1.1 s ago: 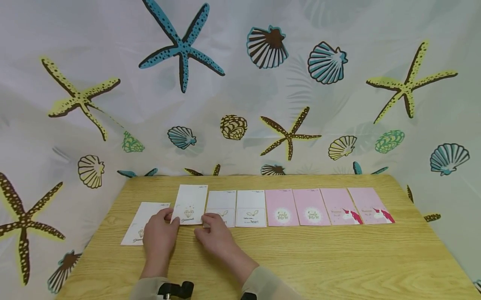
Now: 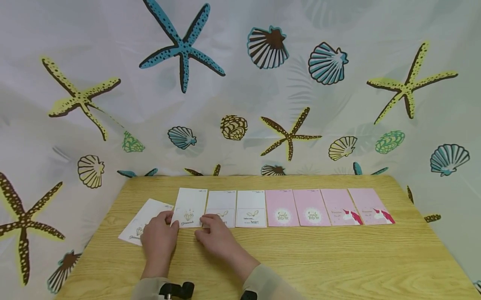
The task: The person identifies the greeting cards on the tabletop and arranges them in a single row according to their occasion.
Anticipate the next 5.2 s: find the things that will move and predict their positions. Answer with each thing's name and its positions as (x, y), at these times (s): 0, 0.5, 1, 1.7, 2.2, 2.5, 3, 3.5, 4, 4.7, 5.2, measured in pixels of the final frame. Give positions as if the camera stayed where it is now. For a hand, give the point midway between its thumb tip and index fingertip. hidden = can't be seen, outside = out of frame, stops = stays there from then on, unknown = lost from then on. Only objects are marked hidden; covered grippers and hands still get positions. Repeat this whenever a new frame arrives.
white greeting card with gold illustration: (147, 222) (147, 222) (147, 222) (147, 222) (147, 222) (147, 222) (147, 221) (147, 222) (146, 222) (155, 209) (156, 204)
left hand: (169, 211) (169, 211) (169, 212) (161, 209) (142, 208) (135, 207) (132, 213) (132, 219) (122, 220) (131, 207) (136, 204)
right hand: (191, 217) (188, 219) (187, 221) (188, 220) (184, 222) (179, 224) (176, 227) (175, 227) (173, 227) (160, 225) (158, 223)

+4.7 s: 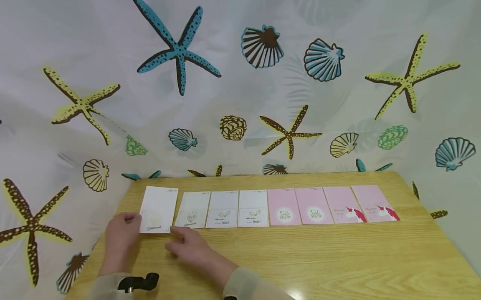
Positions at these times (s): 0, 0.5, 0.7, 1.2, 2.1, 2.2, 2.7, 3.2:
left hand: (135, 209) (140, 206) (142, 207) (144, 210) stops

